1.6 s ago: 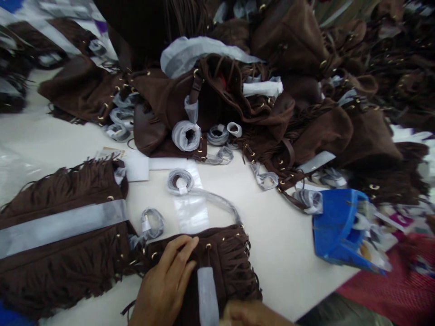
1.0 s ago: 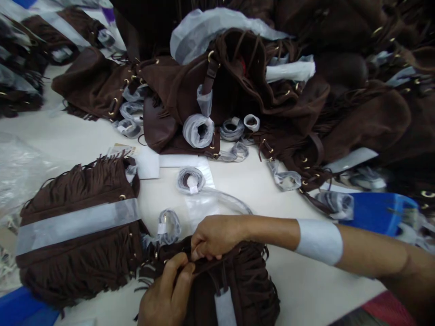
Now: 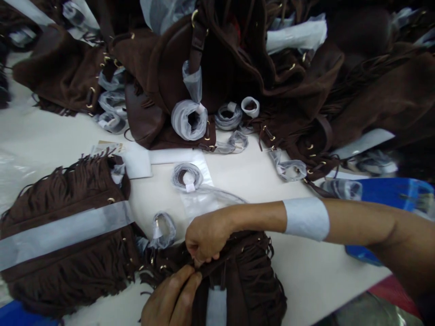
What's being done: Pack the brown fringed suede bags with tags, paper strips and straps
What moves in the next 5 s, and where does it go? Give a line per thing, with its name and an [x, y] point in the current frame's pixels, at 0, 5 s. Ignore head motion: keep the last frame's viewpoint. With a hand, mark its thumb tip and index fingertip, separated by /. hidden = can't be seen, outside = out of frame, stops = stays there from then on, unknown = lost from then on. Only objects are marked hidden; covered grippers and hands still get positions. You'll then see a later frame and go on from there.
brown fringed suede bag: [214, 288] [209, 300]
left hand: [185, 285]/[197, 277] [168, 294]/[170, 285]
right hand: [200, 267]/[208, 263] [180, 252]/[177, 248]

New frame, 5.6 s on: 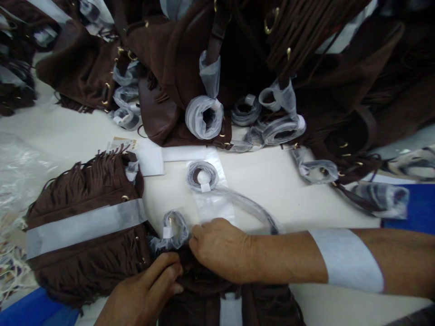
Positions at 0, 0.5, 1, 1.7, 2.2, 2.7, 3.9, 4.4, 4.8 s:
brown fringed suede bag: [224, 303] [225, 303] [232, 309] [244, 308] [252, 308] [256, 303] [256, 297] [251, 296] [252, 286]
left hand: [175, 283]/[180, 273] [174, 293]/[174, 280] unknown
right hand: [202, 254]/[201, 252] [209, 250]/[206, 249] [235, 278]/[225, 263] [256, 261]/[255, 269] [258, 260]/[254, 263] [273, 254]/[263, 257] [282, 276]/[283, 279] [283, 282]/[278, 280] [297, 259]/[281, 248]

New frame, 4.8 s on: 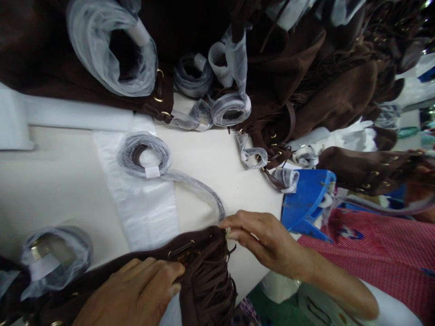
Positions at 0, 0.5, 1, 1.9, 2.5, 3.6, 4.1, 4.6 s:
brown fringed suede bag: [184, 288] [185, 284] [192, 287] [194, 304] [191, 301] outside [161, 321] outside
left hand: [174, 288]/[184, 272] [158, 283]/[180, 261] [173, 271]/[198, 256] [211, 243]/[212, 252] [210, 243]/[210, 250] [164, 270]/[177, 252] [120, 316]/[110, 303] [117, 304]/[109, 291]
right hand: [231, 243]/[218, 235] [234, 248]/[222, 248] [241, 249]/[226, 251] [237, 252]/[222, 255] [241, 257]/[229, 260] [241, 287]/[216, 263] [220, 266]/[230, 258] [216, 268]/[225, 257]

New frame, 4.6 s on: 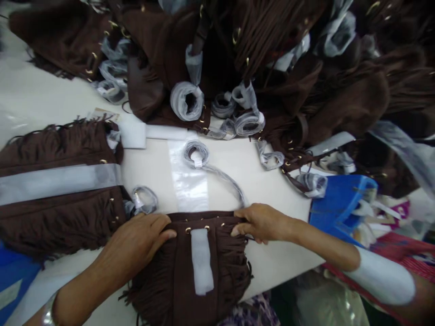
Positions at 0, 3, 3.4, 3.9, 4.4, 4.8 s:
brown fringed suede bag: [190, 267] [193, 270] [195, 297] [193, 291] [197, 271] [196, 302]
left hand: [173, 234]/[167, 230] [193, 258]/[200, 243] [188, 271]/[189, 244] [182, 274]/[186, 249] outside/[141, 306] outside
right hand: [234, 233]/[242, 233] [195, 288]/[180, 282] [212, 268]/[206, 247] [207, 257]/[205, 233] [210, 248]/[205, 231] outside/[204, 320]

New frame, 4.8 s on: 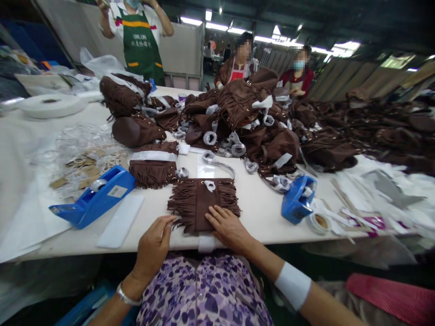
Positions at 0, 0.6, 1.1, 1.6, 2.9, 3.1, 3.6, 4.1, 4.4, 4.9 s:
brown fringed suede bag: [203, 205] [204, 195] [204, 196] [204, 199] [205, 199] [204, 198] [203, 197] [203, 198] [206, 200] [207, 199]
left hand: [173, 229]/[178, 221] [209, 211]/[205, 202] [203, 206]/[200, 201] [199, 208]/[198, 209] [192, 209]/[199, 213] [190, 209]/[199, 213] [192, 212]/[199, 213] [203, 211]/[200, 215] [201, 210]/[199, 217] [199, 209]/[196, 216]
right hand: [211, 234]/[205, 217] [215, 198]/[216, 200] [213, 183]/[212, 182] [214, 199]/[212, 195] [212, 216]/[203, 207] [212, 223]/[203, 207] [209, 221]/[204, 207] [207, 201]/[207, 200] [180, 174]/[190, 174] [182, 174]/[189, 177]

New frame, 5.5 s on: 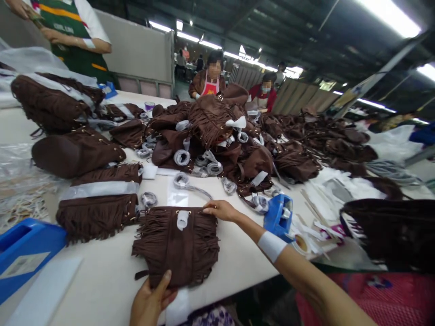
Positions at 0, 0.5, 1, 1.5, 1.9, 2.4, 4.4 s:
brown fringed suede bag: [178, 244] [178, 243] [178, 246] [177, 247] [177, 250] [182, 249] [171, 267]
left hand: [172, 272]/[167, 269] [174, 272]/[167, 267] [174, 274]/[168, 269] [173, 275]/[168, 268] [166, 274]/[166, 271] outside outside/[127, 303]
right hand: [207, 212]/[206, 209] [205, 205]/[206, 205] [205, 280]/[211, 262] [223, 252]/[216, 251] [198, 283]/[186, 272] [198, 276]/[183, 269] [196, 322]/[185, 313]

